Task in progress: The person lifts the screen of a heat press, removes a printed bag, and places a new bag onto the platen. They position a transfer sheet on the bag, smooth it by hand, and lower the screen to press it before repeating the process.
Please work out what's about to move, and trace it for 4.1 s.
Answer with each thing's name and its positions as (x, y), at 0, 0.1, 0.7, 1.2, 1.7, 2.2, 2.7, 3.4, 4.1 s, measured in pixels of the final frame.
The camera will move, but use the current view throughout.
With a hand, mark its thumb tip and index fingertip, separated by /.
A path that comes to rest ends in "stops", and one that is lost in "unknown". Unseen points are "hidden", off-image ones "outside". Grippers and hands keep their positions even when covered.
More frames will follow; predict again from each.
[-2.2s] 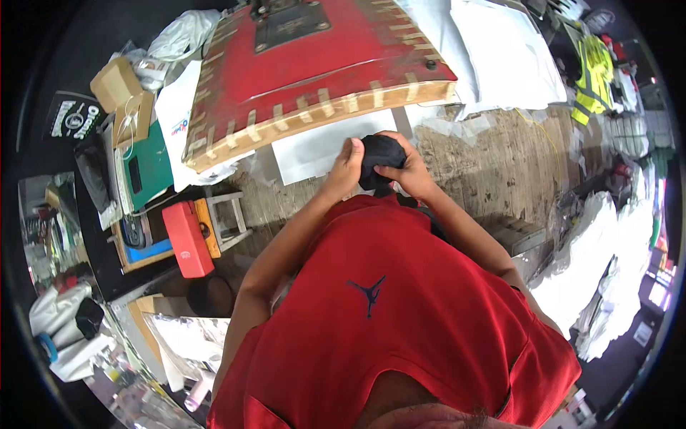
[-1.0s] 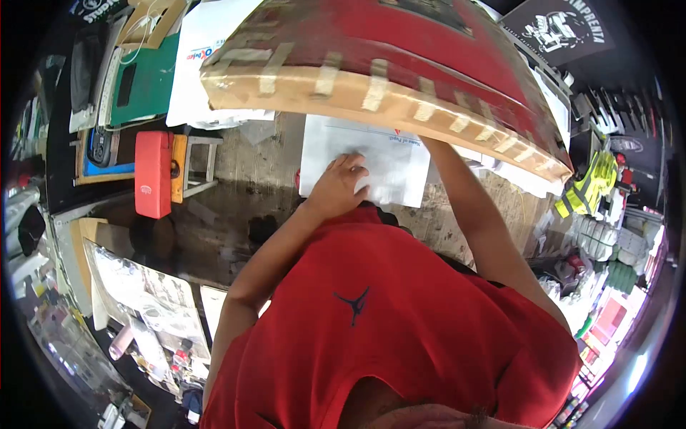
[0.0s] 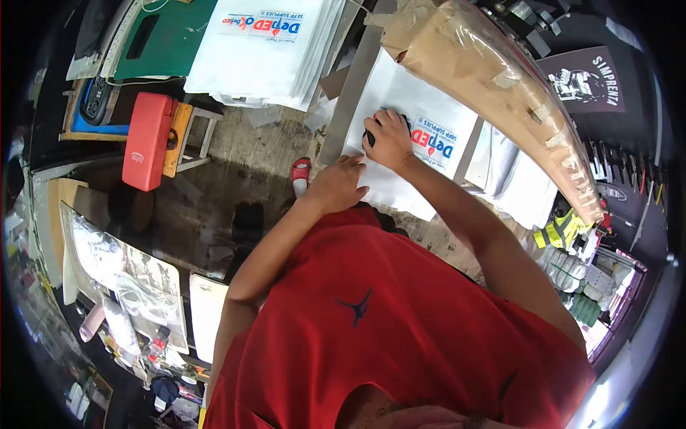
black cloth: (377, 130) (381, 107) (446, 160) (452, 151) (457, 143) (384, 102) (432, 156) (399, 118) (441, 123)
left hand: (365, 189)/(362, 167) (366, 187)/(363, 164) (378, 184)/(365, 162) (371, 177)/(364, 149) (379, 168)/(364, 137) (380, 162)/(366, 133) (372, 156)/(365, 134) (364, 140)/(365, 127) (369, 163)/(365, 146)
right hand: (366, 131)/(368, 118) (366, 111)/(369, 98) (438, 159)/(442, 151) (367, 97)/(366, 86) (450, 137)/(456, 124) (389, 102)/(392, 87) (422, 158)/(425, 146) (379, 140)/(383, 117) (425, 128)/(429, 120)

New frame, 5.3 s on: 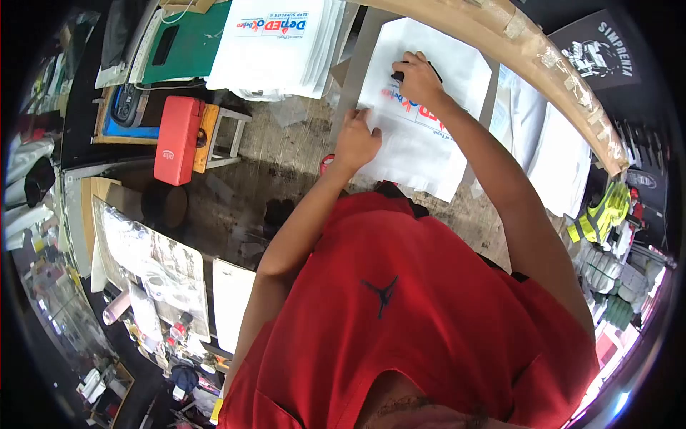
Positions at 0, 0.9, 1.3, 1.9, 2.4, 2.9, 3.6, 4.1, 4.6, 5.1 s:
black cloth: (413, 73) (406, 99) (468, 108) (497, 165) (506, 232) (504, 147) stops
white tote bag: (420, 109) (420, 109) (420, 109) (420, 109) (420, 109) (420, 109) (281, 58) (253, 48) (263, 36) (263, 25)
clear transfer film: (418, 108) (418, 108) (436, 105) (482, 132) (491, 191) hidden hidden hidden hidden hidden
left hand: (374, 127)/(366, 108) (374, 122)/(378, 102) (379, 133)/(380, 114) (411, 134)/(414, 113) (486, 169)/(491, 133) (364, 99)/(334, 78) (200, 76)/(206, 69) (220, 95)/(221, 94) (227, 71)/(223, 78) (228, 69)/(217, 75)
right hand: (403, 79)/(394, 70) (397, 103)/(402, 93) (464, 105)/(470, 100) (516, 154)/(517, 156) (520, 214)/(520, 224) (506, 152)/(514, 154) (331, 107)/(332, 97) (281, 102)/(284, 98) (294, 80)/(300, 77) (292, 46)/(300, 44)

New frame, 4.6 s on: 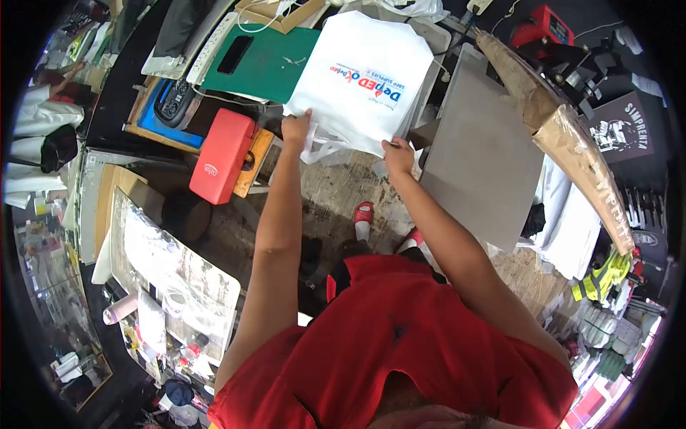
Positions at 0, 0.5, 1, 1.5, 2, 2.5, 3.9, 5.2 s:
white tote bag: (359, 84) (360, 72) (390, 106) stops
white tote bag: (577, 227) (577, 227) (577, 227) (577, 229) (576, 232) (589, 252) (478, 179) (484, 179)
left hand: (313, 108)/(304, 112) (311, 104)/(297, 107) (336, 213)/(330, 211) (388, 225)/(383, 226) (452, 260)/(444, 252) (541, 279)/(535, 277) (456, 169)/(440, 170) (453, 171)/(442, 165)
right hand: (382, 137)/(387, 136) (387, 104)/(394, 103) (535, 219)/(533, 217) (557, 253)/(565, 252) (565, 261)/(565, 257) (577, 290)/(580, 286) (509, 219)/(514, 219) (525, 207)/(526, 207)

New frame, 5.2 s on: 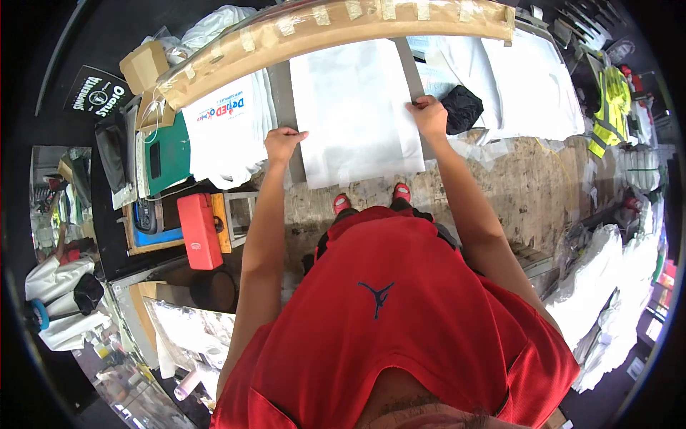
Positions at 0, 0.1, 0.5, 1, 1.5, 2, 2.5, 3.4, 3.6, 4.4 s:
white tote bag: (356, 113) (357, 112) (356, 123) (362, 131) (361, 131) (359, 130) (356, 116) stops
logo transfer sheet: (437, 82) (437, 82) (437, 82) (433, 81) (434, 76) (446, 85) (352, 99) stops
left hand: (307, 132)/(298, 134) (307, 132)/(298, 134) (308, 132)/(298, 136) (401, 157)/(390, 120) unknown
right hand: (410, 103)/(415, 103) (410, 102)/(414, 101) (413, 101)/(414, 100) (443, 81)/(442, 71) (436, 95)/(431, 84) (453, 63)/(440, 56) (366, 87)/(365, 80) (382, 105)/(392, 85) (379, 136)/(395, 109) (379, 136)/(397, 109)

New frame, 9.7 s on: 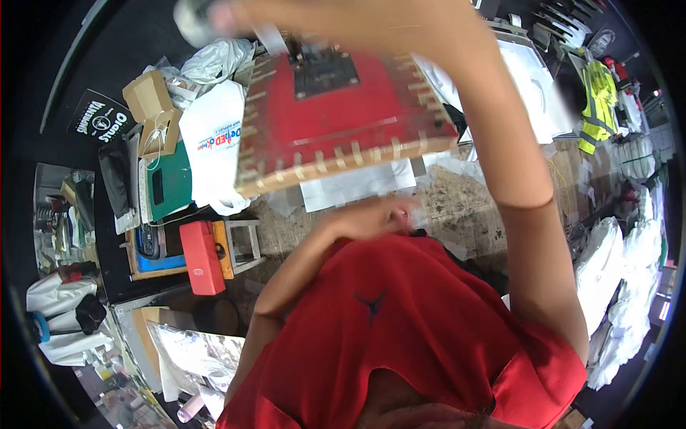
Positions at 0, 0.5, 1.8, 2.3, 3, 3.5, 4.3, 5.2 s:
black cloth: (442, 128) (442, 128) (447, 124) (458, 131) (368, 138) (351, 145) (376, 132) (353, 152)
left hand: (406, 229)/(416, 207) (375, 170)/(371, 125) (372, 154)/(363, 135) (399, 152)/(402, 141) (351, 128)/(352, 116) (319, 125)/(342, 119) (379, 170)/(358, 112) (366, 160)/(350, 132)
right hand: (226, 5)/outside (351, 165)/(352, 156) (433, 139)/(430, 125) (496, 133)/(483, 119) (373, 150)/(376, 111) (373, 144)/(356, 141) (387, 139)/(383, 98) (349, 149)/(344, 120)

